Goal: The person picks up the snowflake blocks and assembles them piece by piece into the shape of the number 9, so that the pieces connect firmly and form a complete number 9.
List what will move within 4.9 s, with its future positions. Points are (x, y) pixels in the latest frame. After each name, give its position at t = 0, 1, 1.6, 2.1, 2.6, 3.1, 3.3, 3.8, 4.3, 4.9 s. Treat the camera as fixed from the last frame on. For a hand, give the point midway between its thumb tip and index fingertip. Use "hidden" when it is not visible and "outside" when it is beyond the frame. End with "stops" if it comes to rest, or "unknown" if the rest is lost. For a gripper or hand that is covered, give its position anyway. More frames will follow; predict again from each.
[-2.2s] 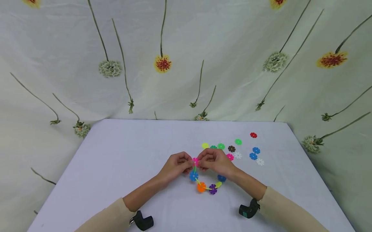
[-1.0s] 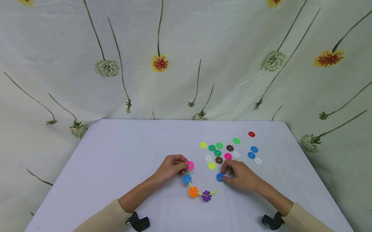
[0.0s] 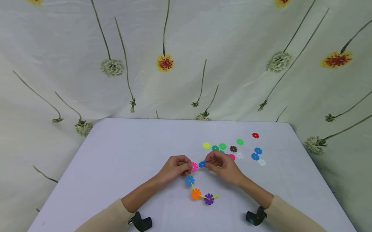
multicolored snowflake block chain: (196, 194) (195, 197) (195, 197) (195, 197) (193, 197) (193, 197) (194, 197) (194, 198) (199, 200) (202, 203)
blue snowflake block: (202, 164) (198, 166) (198, 166) (198, 166) (195, 166) (196, 166) (196, 166) (196, 168) (197, 169) (197, 171)
yellow snowflake block: (215, 166) (215, 166) (215, 166) (214, 166) (212, 165) (208, 164) (205, 162) (201, 165) stops
left hand: (185, 167) (186, 168) (184, 169) (184, 169) (182, 169) (183, 169) (183, 169) (184, 170) (186, 171) (192, 166)
right hand: (198, 164) (193, 166) (206, 166) (207, 166) (205, 165) (201, 162) (199, 160) (195, 162) (195, 162) (198, 162)

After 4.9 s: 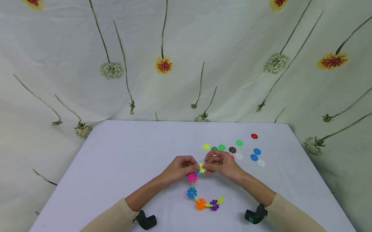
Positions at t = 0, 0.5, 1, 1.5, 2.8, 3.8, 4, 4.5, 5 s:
multicolored snowflake block chain: (201, 204) (200, 207) (196, 206) (196, 207) (199, 206) (211, 205) (208, 205) (206, 204) hidden
blue snowflake block: (196, 172) (192, 175) (188, 175) (187, 176) (189, 175) (192, 181) (190, 181) (188, 180) hidden
yellow snowflake block: (202, 168) (198, 170) (193, 170) (192, 170) (194, 169) (194, 174) (192, 174) (190, 173) hidden
white snowflake block: (210, 159) (210, 159) (210, 159) (209, 161) (200, 167) (198, 169) (197, 170) (194, 168) hidden
brown snowflake block: (221, 162) (221, 162) (221, 162) (221, 162) (221, 162) (221, 162) (221, 162) (221, 160) (213, 163)
left hand: (192, 167) (189, 170) (184, 170) (184, 170) (184, 169) (186, 173) (185, 174) (182, 172) unknown
right hand: (197, 163) (200, 162) (204, 160) (203, 160) (192, 169) (202, 163) (211, 160) (215, 161) (207, 161)

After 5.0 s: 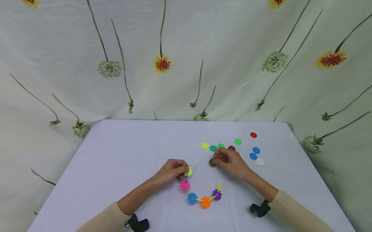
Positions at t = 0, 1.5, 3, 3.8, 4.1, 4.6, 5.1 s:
multicolored snowflake block chain: hidden (206, 207) (210, 206) (211, 206) (211, 207) (212, 207) (214, 204)
blue snowflake block: hidden (189, 181) (187, 188) stops
yellow snowflake block: hidden (193, 175) (186, 181) stops
white snowflake block: hidden (197, 170) (190, 174) stops
brown snowflake block: (212, 162) (202, 167) (195, 169) stops
light green snowflake block: (231, 165) (231, 165) (231, 165) (230, 165) (219, 164) (205, 166) (201, 167)
right hand: (206, 160) (195, 164) (212, 161) (221, 164) (212, 161) (200, 165) (196, 167)

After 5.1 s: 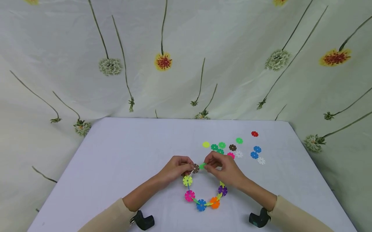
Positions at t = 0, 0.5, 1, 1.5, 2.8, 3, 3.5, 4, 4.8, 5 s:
multicolored snowflake block chain: (214, 203) (217, 203) (223, 201) (218, 199) (216, 199) (216, 200) (216, 200) (216, 202) (218, 196) (216, 198)
blue snowflake block: (188, 188) (190, 188) (196, 193) (191, 191) (189, 192) (189, 192) (188, 192) (189, 194) (190, 198) (188, 199)
yellow snowflake block: (188, 180) (188, 181) (193, 186) (188, 185) (186, 185) (186, 184) (186, 185) (186, 186) (186, 192) (184, 193)
white snowflake block: (191, 173) (192, 173) (196, 178) (190, 177) (189, 176) (188, 177) (188, 176) (189, 178) (187, 184) (185, 184)
brown snowflake block: (195, 168) (196, 168) (199, 172) (194, 171) (192, 171) (192, 171) (192, 171) (193, 173) (188, 178) (186, 178)
light green snowflake block: (202, 166) (201, 166) (204, 169) (198, 167) (197, 167) (197, 167) (197, 168) (196, 170) (193, 172) (191, 173)
pink snowflake block: (231, 155) (231, 155) (231, 155) (231, 155) (216, 158) (212, 161) (203, 165) (202, 167) (198, 168) (197, 168)
right hand: (197, 166) (196, 168) (198, 168) (214, 156) (210, 156) (205, 158) (197, 162) (195, 164) (196, 158) (200, 152)

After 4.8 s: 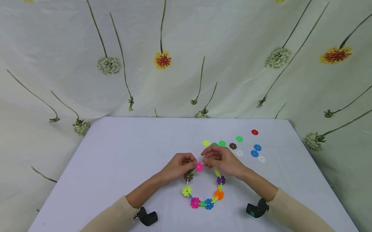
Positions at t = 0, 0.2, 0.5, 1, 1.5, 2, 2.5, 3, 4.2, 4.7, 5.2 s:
blue snowflake block: (191, 197) (189, 198) (187, 199) (187, 199) (187, 200) (188, 199) (188, 200) (191, 203) (194, 204) stops
yellow snowflake block: (187, 191) (185, 192) (184, 193) (183, 193) (183, 192) (184, 192) (184, 194) (186, 198) stops
white snowflake block: (187, 183) (185, 184) (185, 184) (184, 184) (184, 184) (185, 184) (185, 185) (185, 190) stops
brown snowflake block: (188, 177) (186, 177) (186, 178) (185, 178) (185, 178) (186, 177) (186, 178) (185, 183) stops
light green snowflake block: (193, 171) (192, 172) (192, 172) (191, 172) (190, 173) (191, 172) (191, 173) (189, 176) stops
pink snowflake block: (199, 167) (197, 167) (197, 168) (196, 168) (196, 168) (197, 168) (197, 169) (195, 172) stops
yellow snowflake block: (206, 143) (206, 143) (206, 143) (205, 143) (206, 154) (206, 166) (204, 169) (200, 169) stops
dark green snowflake block: (214, 144) (214, 144) (214, 144) (214, 144) (214, 144) (214, 144) (214, 144) (214, 144) (213, 147) (210, 153) (207, 164)
right hand: (196, 157) (200, 151) (201, 142) (198, 142) (200, 153) (201, 165) (198, 170) (194, 171) (207, 147) (204, 150) (201, 160)

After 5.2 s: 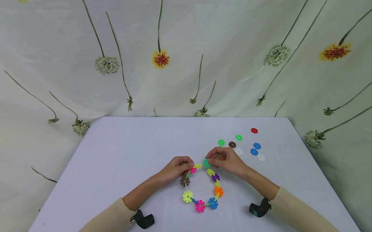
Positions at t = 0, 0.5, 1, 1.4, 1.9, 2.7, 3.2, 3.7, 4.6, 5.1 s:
multicolored snowflake block chain: (219, 191) (217, 192) (216, 193) (217, 192) (216, 192) (216, 184) (215, 183) (218, 186) (221, 187) (220, 188)
pink snowflake block: (193, 170) (192, 170) (192, 170) (193, 170) (192, 171) (189, 169) (189, 170) (188, 175) stops
dark green snowflake block: (206, 163) (205, 165) (204, 166) (203, 167) (202, 167) (199, 163) (199, 163) (198, 167) stops
right hand: (200, 159) (198, 161) (198, 162) (197, 163) (195, 162) (201, 169) (200, 169) (200, 171) stops

